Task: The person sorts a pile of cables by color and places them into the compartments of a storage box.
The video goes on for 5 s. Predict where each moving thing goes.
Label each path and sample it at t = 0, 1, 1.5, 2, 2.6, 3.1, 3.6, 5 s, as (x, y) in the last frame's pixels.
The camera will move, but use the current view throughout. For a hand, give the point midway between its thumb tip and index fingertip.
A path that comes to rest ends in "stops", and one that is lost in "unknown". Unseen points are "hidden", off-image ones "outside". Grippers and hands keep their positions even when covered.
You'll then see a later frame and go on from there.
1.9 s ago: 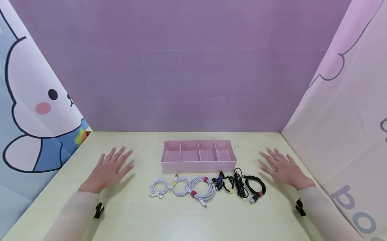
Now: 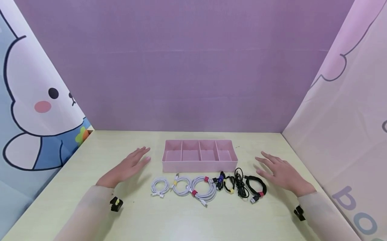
right hand: (256, 165) (254, 168) (253, 171) (252, 174) (252, 175) (252, 176) (253, 179) (258, 181)

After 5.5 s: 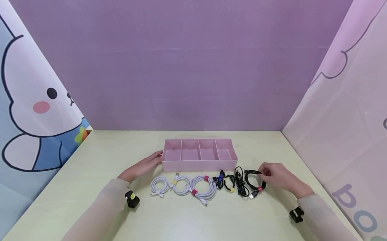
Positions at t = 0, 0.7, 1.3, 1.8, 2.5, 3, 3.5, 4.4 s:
black coiled cable with red tie: (255, 181) (256, 179) (256, 176) (256, 174) (252, 169) (251, 164) (248, 161) (244, 156)
right hand: (258, 176) (259, 173) (259, 170) (260, 168) (257, 163) (255, 159) (252, 156) (248, 151)

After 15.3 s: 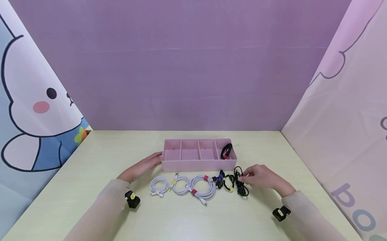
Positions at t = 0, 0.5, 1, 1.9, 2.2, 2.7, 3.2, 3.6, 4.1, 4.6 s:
thin black bundled cable: (240, 181) (240, 181) (240, 181) (241, 180) (242, 180) (243, 180) (245, 180) (245, 178) (245, 176) (246, 174)

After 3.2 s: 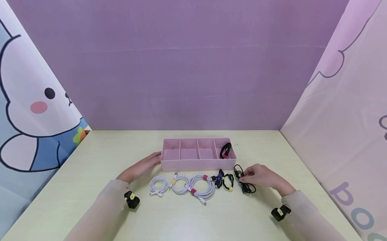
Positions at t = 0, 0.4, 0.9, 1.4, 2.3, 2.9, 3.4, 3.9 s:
thin black bundled cable: (244, 179) (244, 177) (244, 176) (245, 173) (246, 170) (246, 166) (244, 163) (243, 160)
right hand: (240, 181) (240, 178) (241, 176) (241, 174) (243, 170) (242, 166) (241, 162) (239, 159)

